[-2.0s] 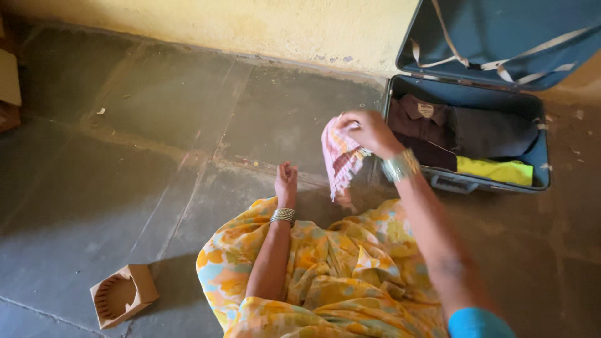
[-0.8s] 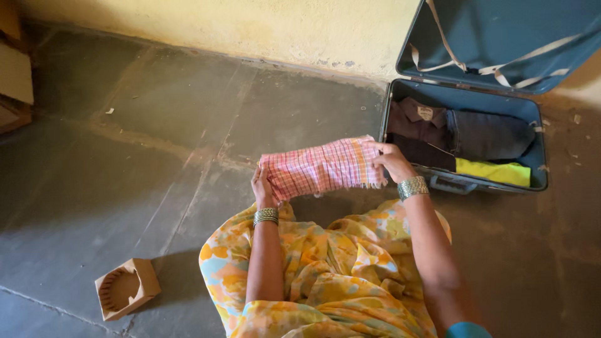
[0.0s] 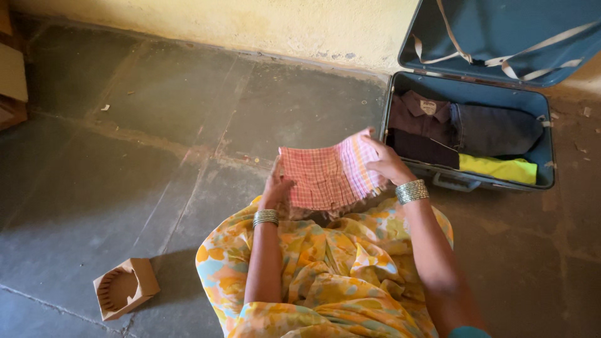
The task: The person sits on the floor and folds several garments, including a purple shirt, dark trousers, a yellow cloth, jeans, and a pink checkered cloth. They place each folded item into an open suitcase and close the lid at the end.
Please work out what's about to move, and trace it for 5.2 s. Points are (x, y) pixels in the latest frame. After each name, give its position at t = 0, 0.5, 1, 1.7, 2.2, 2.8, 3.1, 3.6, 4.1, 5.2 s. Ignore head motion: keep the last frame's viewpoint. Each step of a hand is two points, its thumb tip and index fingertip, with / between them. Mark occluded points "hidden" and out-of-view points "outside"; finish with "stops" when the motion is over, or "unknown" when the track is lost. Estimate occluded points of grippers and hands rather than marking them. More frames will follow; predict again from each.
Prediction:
pink checkered cloth: (329, 176) (279, 178) (265, 188) (340, 200) (444, 115) (505, 64) (522, 92) (513, 111) (509, 116) (514, 112)
left hand: (295, 181)/(280, 155) (283, 165)/(298, 159) (268, 166)/(290, 157) (309, 173)/(331, 177) (312, 175)/(319, 183) (320, 182)/(322, 189) (325, 184)/(325, 189) (327, 187)/(326, 192) (329, 189)/(327, 193) (327, 194)/(323, 192)
right hand: (368, 167)/(364, 137) (290, 179)/(265, 147) (313, 183)/(298, 150) (326, 176)/(330, 166) (439, 115)/(433, 85) (514, 84)/(530, 59) (534, 118)/(561, 109) (501, 149)/(520, 140) (513, 156)/(515, 162) (467, 138)/(484, 126)

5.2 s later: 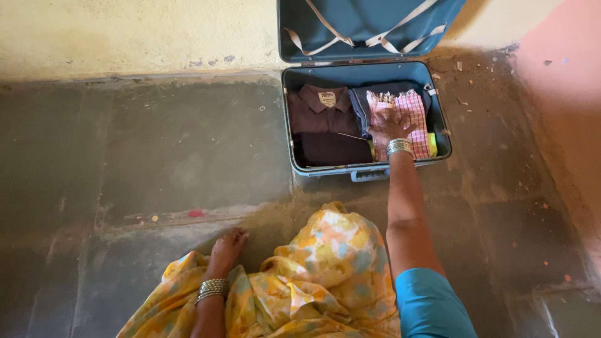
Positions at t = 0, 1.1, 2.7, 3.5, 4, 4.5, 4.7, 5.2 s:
blue hard-shell suitcase: (362, 90) (362, 90) (362, 90) (369, 87) (375, 85) (379, 105) (372, 115) (367, 108)
right hand: (366, 130)/(377, 113) (310, 168)/(305, 148) (349, 29)/outside unknown

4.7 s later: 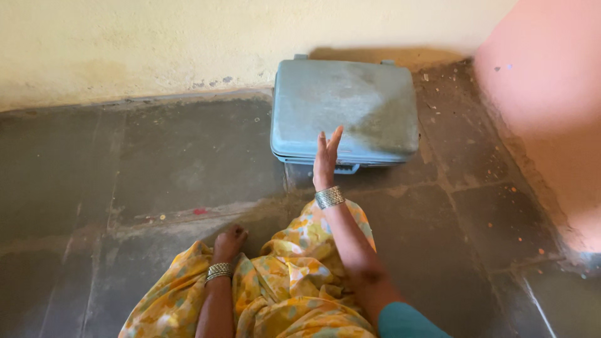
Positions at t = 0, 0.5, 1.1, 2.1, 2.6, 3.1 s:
blue hard-shell suitcase: (345, 113) (342, 111) (341, 110) (331, 101) (326, 101) (326, 101)
left hand: (248, 231)/(242, 229) (245, 230)/(240, 228) (245, 230)/(239, 228) (249, 232)/(242, 229) (253, 250)/(245, 240) (249, 253)/(239, 244)
right hand: (320, 138)/(341, 129) (350, 149)/(365, 152) (374, 136)/(395, 152) (318, 139)/(345, 124) (271, 226)/(270, 221) (264, 221)/(266, 221)

